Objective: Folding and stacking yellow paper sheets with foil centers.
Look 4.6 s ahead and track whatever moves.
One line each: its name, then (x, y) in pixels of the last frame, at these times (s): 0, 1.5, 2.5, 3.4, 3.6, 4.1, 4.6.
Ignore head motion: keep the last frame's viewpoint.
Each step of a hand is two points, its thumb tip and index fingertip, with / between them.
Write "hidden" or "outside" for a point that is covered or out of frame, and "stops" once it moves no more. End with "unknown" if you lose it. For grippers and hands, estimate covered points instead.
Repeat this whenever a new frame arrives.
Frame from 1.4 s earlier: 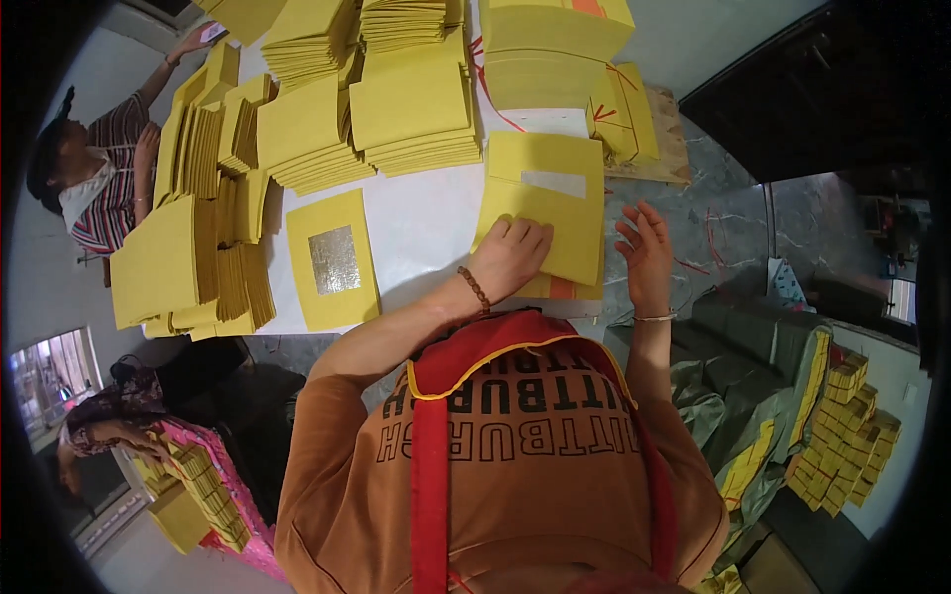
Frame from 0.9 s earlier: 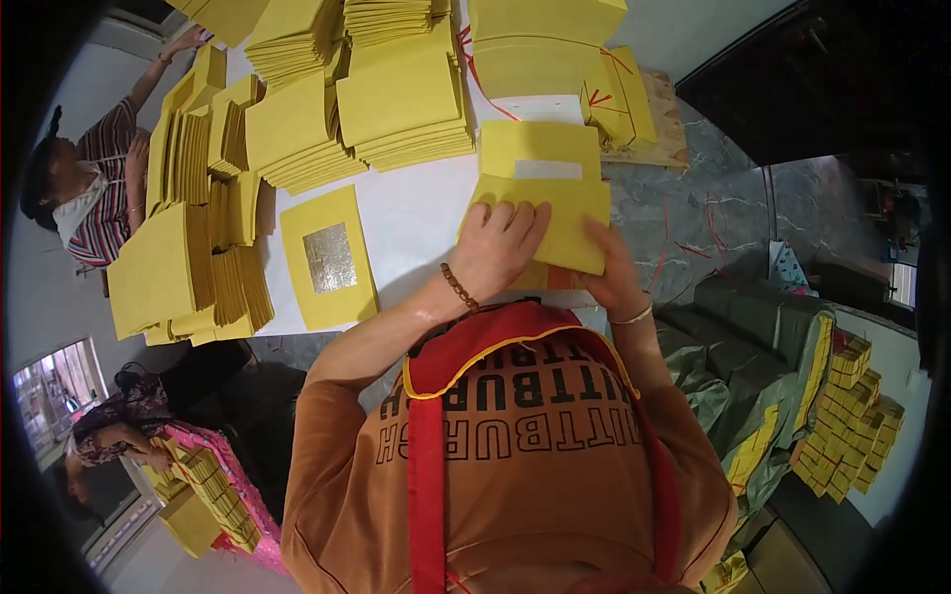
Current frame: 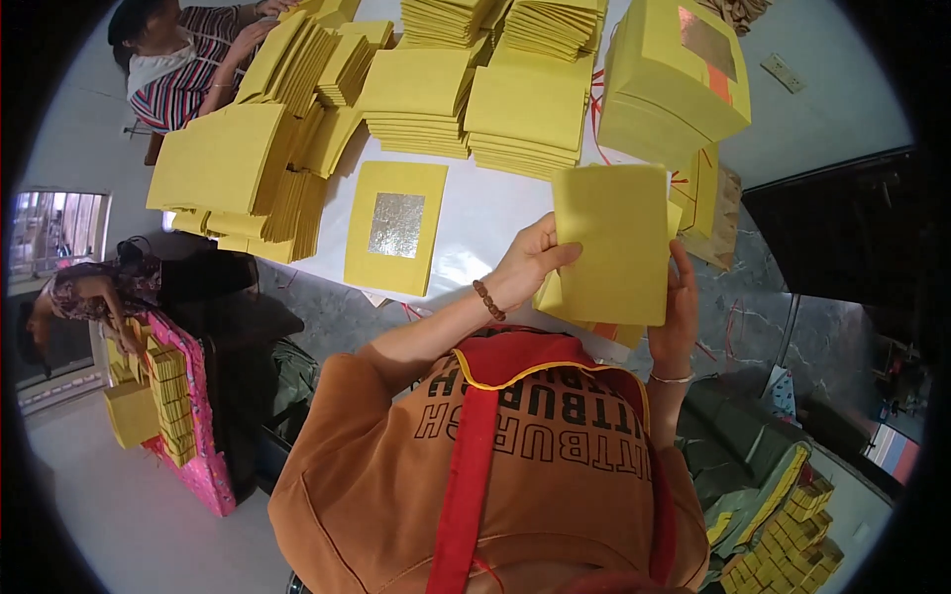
yellow foil-centered paper with orange stripe: (609, 245) (539, 88) (534, 112) stops
left hand: (581, 249)/(591, 222) (496, 103)/(524, 72) (509, 135)/(519, 111) (519, 138)/(537, 118) (513, 135)/(542, 137) (518, 148)/(542, 144) (514, 153)/(537, 151)
right hand: (681, 286)/(670, 243) (670, 248)/(652, 229) (681, 269)/(677, 253) (633, 280)/(640, 265) stops

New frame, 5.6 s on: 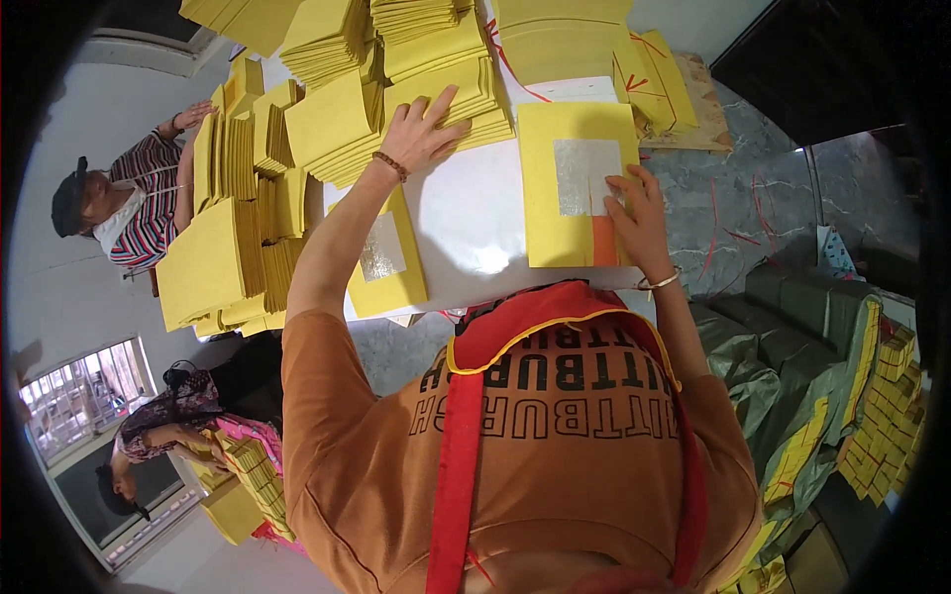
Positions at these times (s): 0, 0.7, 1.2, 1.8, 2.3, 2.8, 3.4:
left hand: (450, 140)/(468, 123) (449, 141)/(466, 124) (456, 130)/(461, 99) (450, 105)/(451, 84) (470, 129)/(464, 101) (431, 104)/(421, 82) (378, 125)/(353, 114)

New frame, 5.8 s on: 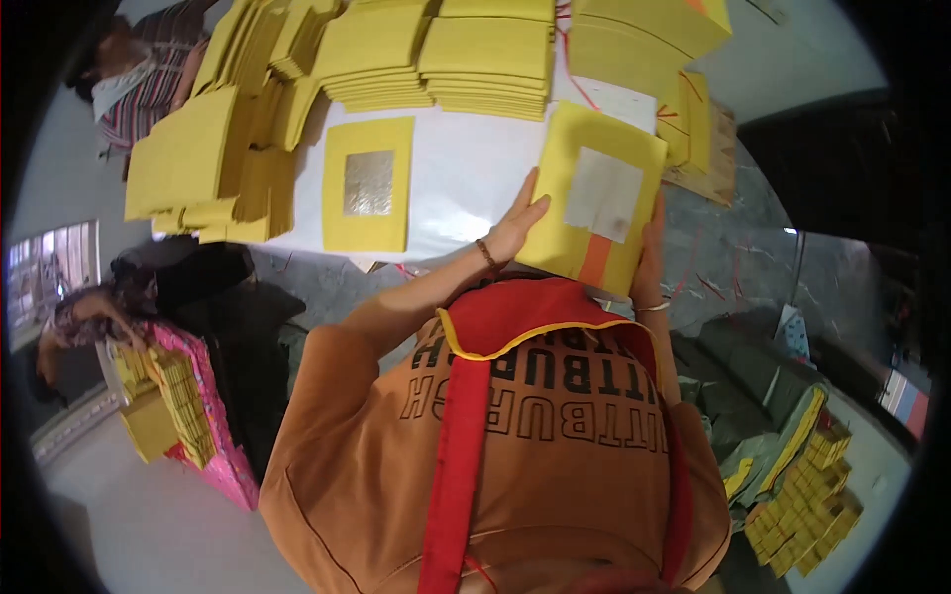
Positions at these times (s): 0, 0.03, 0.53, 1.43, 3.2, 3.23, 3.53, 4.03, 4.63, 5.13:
yellow foil-centered paper with orange stripe: (596, 196) (594, 197) (589, 196) (590, 195) (594, 193) (594, 195) (585, 222) (587, 200) stops
left hand: (543, 199)/(534, 171) (544, 199)/(535, 171) (525, 206)/(526, 176) (546, 266)/(564, 252) (538, 212)/(563, 201) (537, 214)/(562, 203) (534, 246)/(547, 230) (548, 193)/(543, 191) (570, 209)/(585, 176) (588, 238)/(606, 200)
right hand: (644, 220)/(650, 189) (643, 222)/(649, 190) (623, 237)/(630, 203) (596, 245)/(593, 236) (616, 250)/(613, 225) (618, 251)/(615, 227) (613, 281)/(610, 259) (618, 227)/(634, 204) (620, 220)/(632, 202) (609, 236)/(636, 209)

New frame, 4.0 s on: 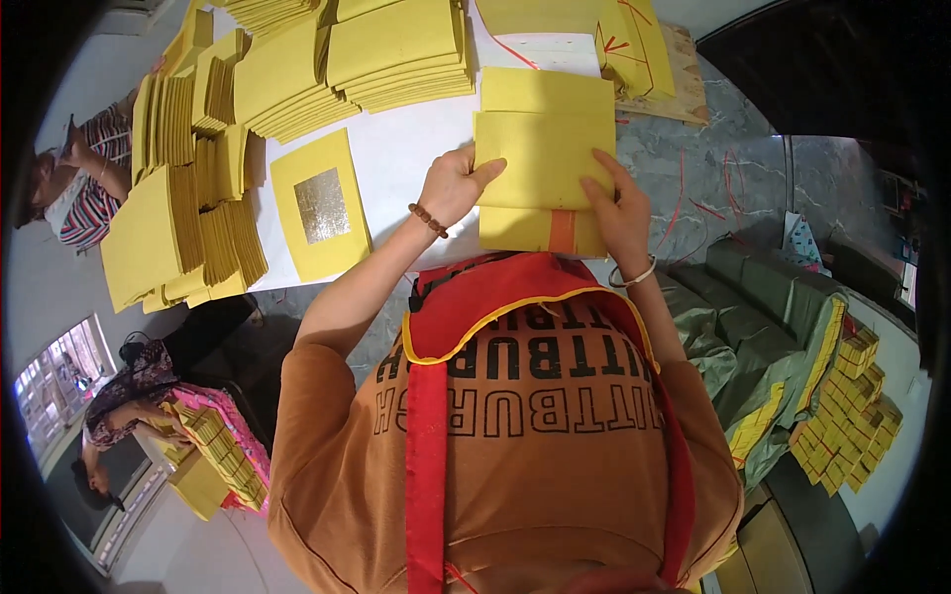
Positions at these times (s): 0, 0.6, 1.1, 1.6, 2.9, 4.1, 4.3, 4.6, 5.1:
yellow foil-centered paper with orange stripe: (545, 160) (546, 158) (544, 155) (544, 149) (523, 139) (535, 115) (555, 110) (547, 119) (537, 108)
yellow paper with silver foil square: (321, 205) (321, 205) (321, 205) (321, 205) (321, 205) (344, 199) (374, 222) (407, 219) (402, 191)
left hand: (501, 163)/(498, 162) (524, 177)/(529, 140) (555, 200)/(564, 156) (544, 207)/(559, 170) (473, 151)/(471, 98) (321, 215)/(311, 205) (345, 224)/(341, 200) (372, 209)/(371, 177) (371, 203)/(355, 174)
right hand: (585, 181)/(598, 152) (585, 173)/(595, 150) (577, 194)/(599, 158) (553, 221)/(570, 175) (578, 155)/(580, 92) (599, 126)/(593, 85) (605, 131)/(604, 90) (596, 137)/(591, 91) (598, 123)/(592, 84)

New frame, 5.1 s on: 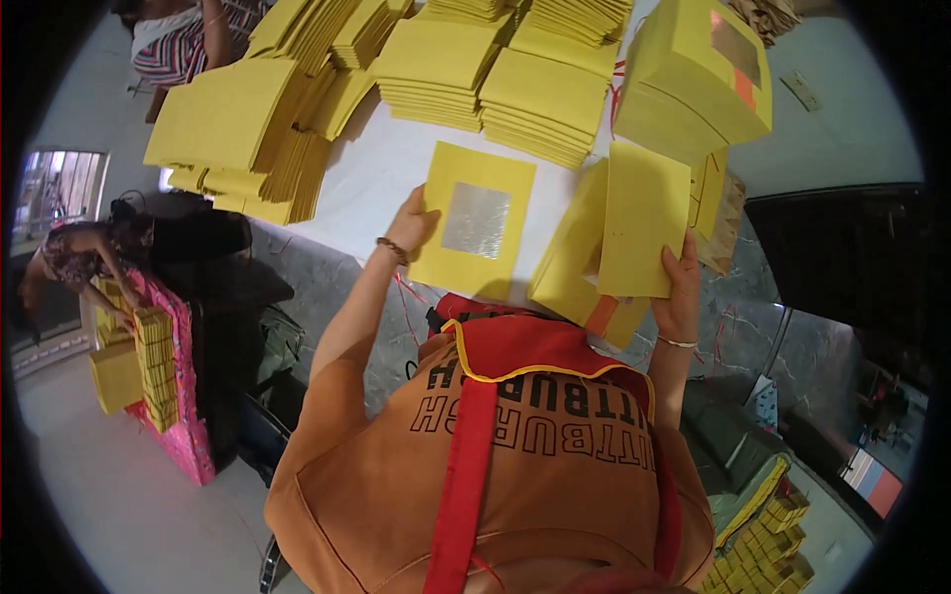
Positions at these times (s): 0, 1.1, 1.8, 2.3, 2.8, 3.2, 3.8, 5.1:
yellow foil-centered paper with orange stripe: (645, 220) (373, 180) (396, 175) stops
yellow foil-centered paper with orange stripe: (585, 255) (585, 255) (585, 255) (585, 255) (585, 255) (631, 270) (639, 278) (644, 282)
left hand: (439, 215)/(437, 182) (349, 189)/(342, 188) (394, 183)/(373, 162) (437, 185)/(420, 154) (434, 172)/(422, 148) (565, 224)/(557, 201) (558, 311)/(588, 294) (570, 301)/(573, 296)
right hand: (667, 248)/(674, 216) (624, 226)/(620, 201) (667, 250)/(665, 230) (667, 258)/(667, 238) (668, 281)/(681, 260) (663, 280)/(671, 259) (627, 302)/(624, 291) (654, 289)/(630, 284)

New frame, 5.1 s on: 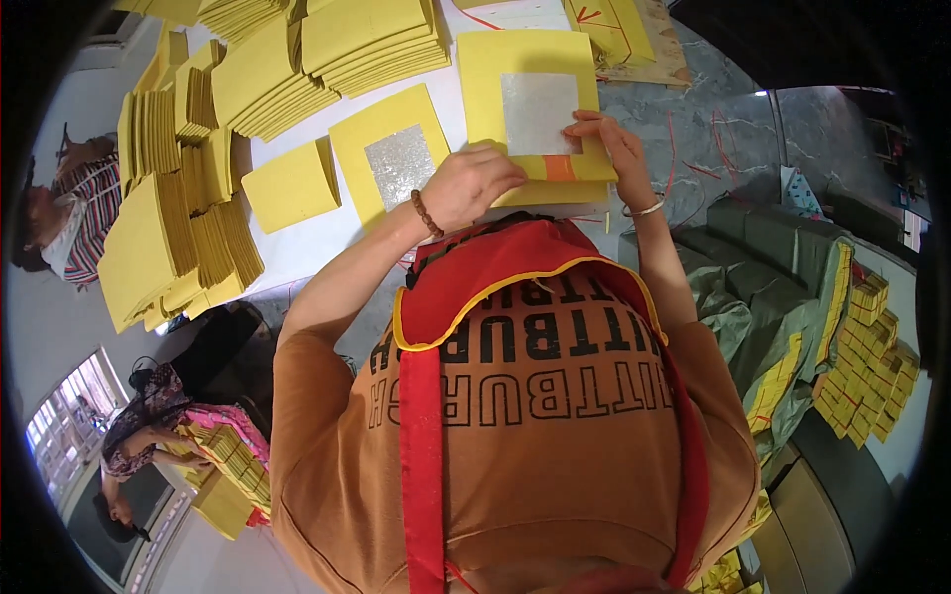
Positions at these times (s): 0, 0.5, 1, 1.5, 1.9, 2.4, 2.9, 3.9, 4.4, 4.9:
yellow foil-centered paper with orange stripe: (535, 114) (534, 113) (535, 110) (536, 104) (536, 103) (540, 137) (538, 115) (533, 107) (535, 96) (312, 199)
left hand: (515, 186)/(517, 179) (511, 166)/(511, 165) (509, 165)/(512, 156) (464, 148)/(499, 124) (468, 138)/(498, 117) (482, 166)/(493, 150) (484, 125)/(474, 136) (544, 143)/(548, 103) (558, 142)/(574, 105) (286, 226)/(289, 206)
right hand: (599, 123)/(573, 132) (605, 122)/(573, 133) (577, 152)/(572, 130) (579, 150)/(573, 126) (582, 136)/(573, 116) (595, 169)/(585, 160) (582, 137)/(590, 109) (546, 147)/(559, 100) (596, 119)/(597, 83) (648, 107)/(639, 91)

